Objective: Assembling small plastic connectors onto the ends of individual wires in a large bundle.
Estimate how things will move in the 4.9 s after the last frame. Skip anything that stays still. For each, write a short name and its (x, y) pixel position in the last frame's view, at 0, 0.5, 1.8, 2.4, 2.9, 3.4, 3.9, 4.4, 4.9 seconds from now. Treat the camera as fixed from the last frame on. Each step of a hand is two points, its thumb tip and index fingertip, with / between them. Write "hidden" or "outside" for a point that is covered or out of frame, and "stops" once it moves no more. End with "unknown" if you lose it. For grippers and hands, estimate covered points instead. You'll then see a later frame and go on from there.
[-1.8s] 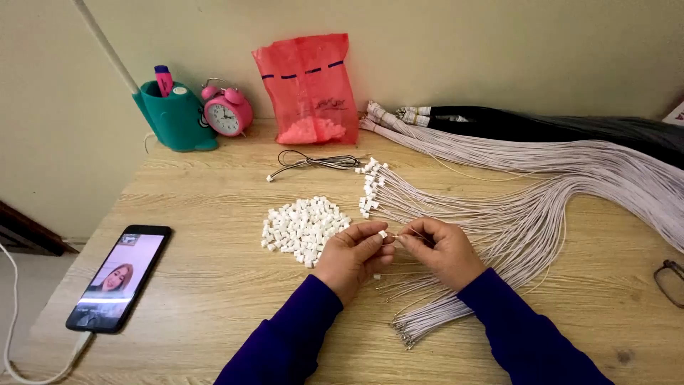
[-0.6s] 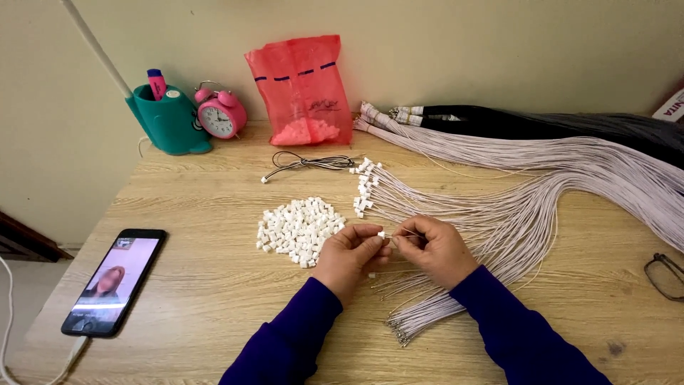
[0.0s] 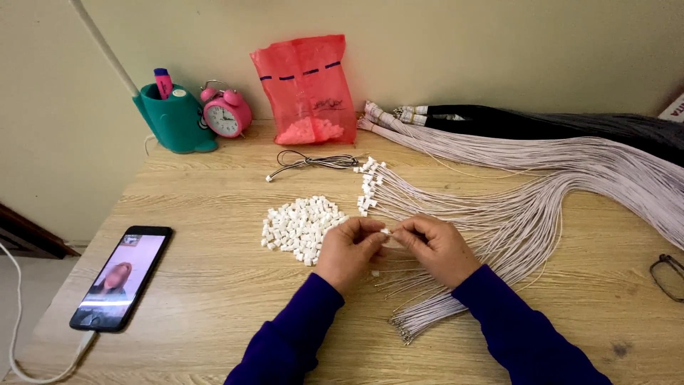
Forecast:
small white plastic connector: (385, 230) (368, 227) hidden hidden hidden hidden hidden hidden hidden
left hand: (384, 236)/(382, 228) (347, 234)/(350, 224) (383, 238)/(378, 221) (381, 240)/(383, 228) (380, 241)/(384, 228) (379, 236)/(381, 229) (383, 235)/(384, 230) (377, 248)/(380, 244) (380, 249)/(378, 245)
right hand: (397, 231)/(392, 232) (405, 223)/(400, 215) (394, 233)/(392, 230) (397, 236)/(396, 234) (396, 238)/(395, 234) (394, 238)/(394, 235) (394, 238)/(393, 237) (410, 274)/(412, 275) (414, 298)/(410, 274)

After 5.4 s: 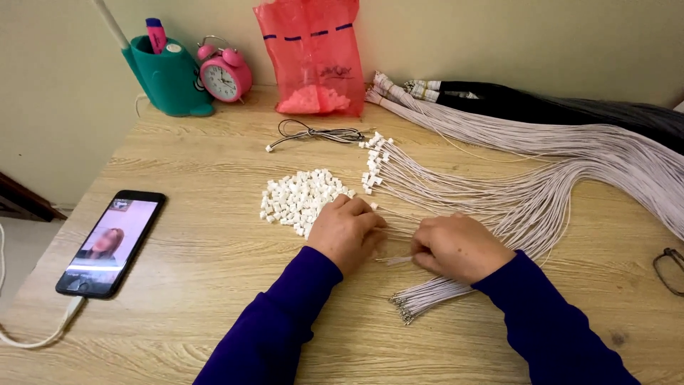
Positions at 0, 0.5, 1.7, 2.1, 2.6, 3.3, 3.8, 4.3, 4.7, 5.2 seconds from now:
small bunch of white wires: (409, 259) (408, 237) (418, 244) (420, 224) (508, 151) (500, 171) (419, 200) (416, 206) stops
left hand: (381, 233)/(381, 225) (350, 198)/(360, 192) (387, 249)/(381, 245) (369, 211)/(371, 200) (389, 206)/(389, 207) (394, 164)/(397, 156) (423, 149)/(434, 149) (338, 201)/(340, 195) (386, 209)/(388, 203) (384, 208)/(384, 209)
right hand: (412, 261)/(422, 255) (415, 245)/(423, 245) (417, 253)/(417, 245) (418, 224)/(416, 223) (510, 140)/(498, 148) (502, 159)/(490, 176) (411, 206)/(401, 212) (408, 215)/(404, 215) (404, 215)/(402, 219) (405, 215)/(400, 207)

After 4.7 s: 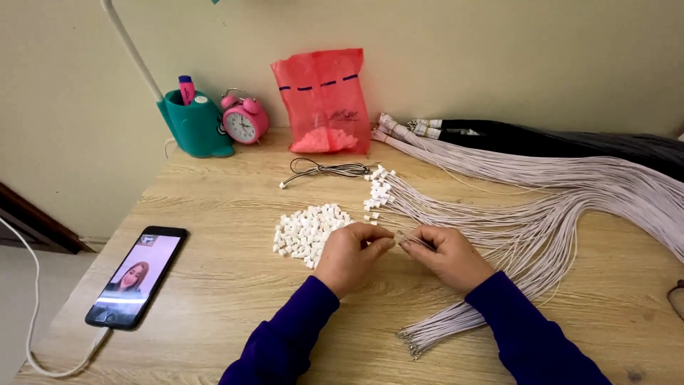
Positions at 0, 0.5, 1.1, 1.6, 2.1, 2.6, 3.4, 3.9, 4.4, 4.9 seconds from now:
small bunch of white wires: (416, 240) (418, 238) (419, 236) (418, 237) (423, 226) (421, 234) stops
left hand: (390, 242)/(392, 236) (388, 240)/(389, 241) (351, 241)/(352, 233) (356, 246)/(354, 243) (395, 237)/(396, 228) (386, 239)/(389, 226) (388, 241)/(391, 229) stops
right hand: (408, 247)/(406, 251) (408, 247)/(404, 240) (409, 246)/(407, 244) (408, 248)/(404, 243) (415, 231)/(414, 239) (414, 240)/(414, 245) (411, 245)/(414, 247) (404, 247)/(407, 244) stops

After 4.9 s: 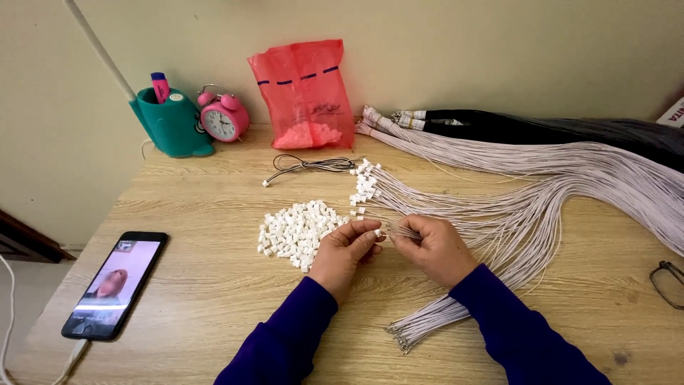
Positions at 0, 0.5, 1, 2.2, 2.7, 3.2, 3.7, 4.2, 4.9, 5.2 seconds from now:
small white plastic connector: (378, 232) (381, 233) (378, 227) hidden (362, 242) (362, 242) hidden hidden hidden hidden
left hand: (375, 235)/(378, 226) (379, 235)/(380, 226) (373, 228)/(375, 221) (379, 232)/(382, 232) (332, 206)/(331, 201) (345, 217)/(340, 217) (374, 226)/(371, 218) (377, 232)/(372, 227) (378, 238)/(380, 227) (378, 238)/(379, 227)
right hand: (395, 240)/(393, 239) (393, 242)/(394, 239) (398, 220)/(393, 228) (397, 225)/(393, 231) (393, 238)/(390, 241) (391, 236)/(390, 239) (397, 229)/(393, 229) (395, 235)/(395, 233) stops

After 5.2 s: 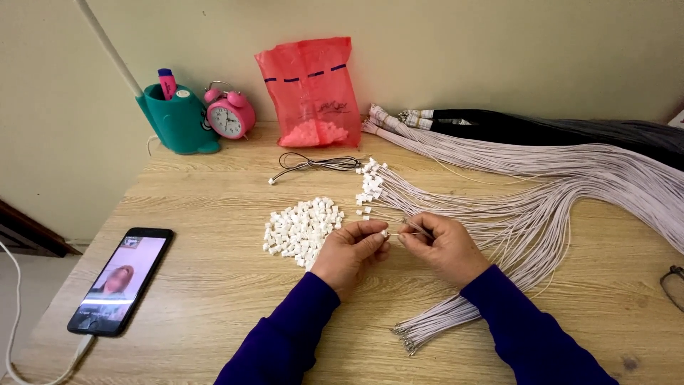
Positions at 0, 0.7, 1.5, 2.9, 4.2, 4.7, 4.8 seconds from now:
small white plastic connector: (385, 233) (386, 235) (386, 227) (366, 236) hidden hidden hidden
left hand: (383, 238)/(384, 227) (384, 237)/(385, 228) (385, 232)/(386, 223) (345, 247)/(346, 240) (380, 223)/(382, 229) stops

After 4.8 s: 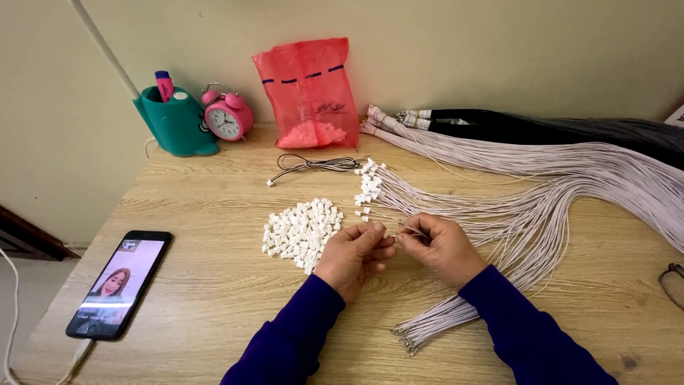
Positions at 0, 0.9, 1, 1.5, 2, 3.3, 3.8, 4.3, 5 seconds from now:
small white plastic connector: hidden hidden hidden hidden hidden (367, 224) (380, 229) stops
left hand: (383, 223)/(382, 233) (390, 226)/(388, 234) (385, 225)/(382, 232) (394, 228)/(394, 221) (380, 228)/(376, 213) (365, 234)/(365, 223) (379, 235)/(380, 223) stops
right hand: (400, 241)/(400, 236) (397, 233)/(392, 235) (402, 223)/(395, 228) (398, 233)/(392, 237) (403, 231)/(398, 226) (401, 230)/(399, 230) (401, 233)/(398, 230) stops

